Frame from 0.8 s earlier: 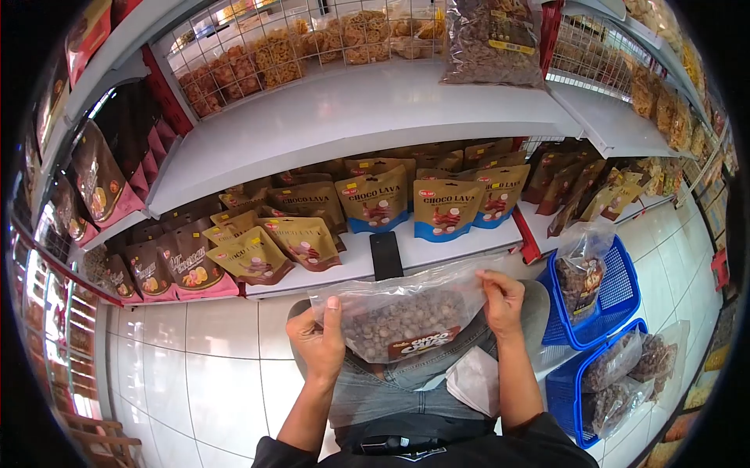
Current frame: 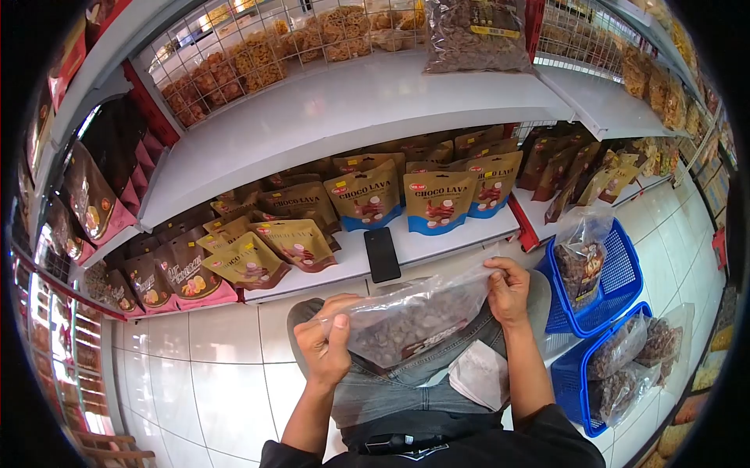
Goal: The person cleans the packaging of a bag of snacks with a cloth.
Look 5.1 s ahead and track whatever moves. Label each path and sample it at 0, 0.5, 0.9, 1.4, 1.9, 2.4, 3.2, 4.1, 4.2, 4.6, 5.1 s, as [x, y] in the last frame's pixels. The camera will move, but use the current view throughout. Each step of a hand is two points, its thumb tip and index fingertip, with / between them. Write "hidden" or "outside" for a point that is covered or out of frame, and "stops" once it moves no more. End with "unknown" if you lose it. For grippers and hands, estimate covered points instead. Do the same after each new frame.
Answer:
clear bag of Choco Chips cereal: [412, 321] [410, 316] [416, 314] [419, 313] [423, 307] [414, 311] [346, 78] [334, 26] [334, 25] [329, 22] [346, 17]
left hand: [348, 315]/[361, 312] [344, 303]/[344, 311] [356, 306]/[362, 290] [371, 331]/[356, 309] [368, 309]/[362, 301] [335, 309]/[340, 303] [234, 9]/[247, 7] outside outside outside/[249, 12] [335, 58]/[278, 30]
right hand: [494, 276]/[484, 264] [485, 269]/[473, 261] [485, 268]/[473, 264] [489, 265]/[476, 266] [490, 272]/[472, 260] [479, 265]/[472, 275] outside outside outside outside [366, 27]/outside

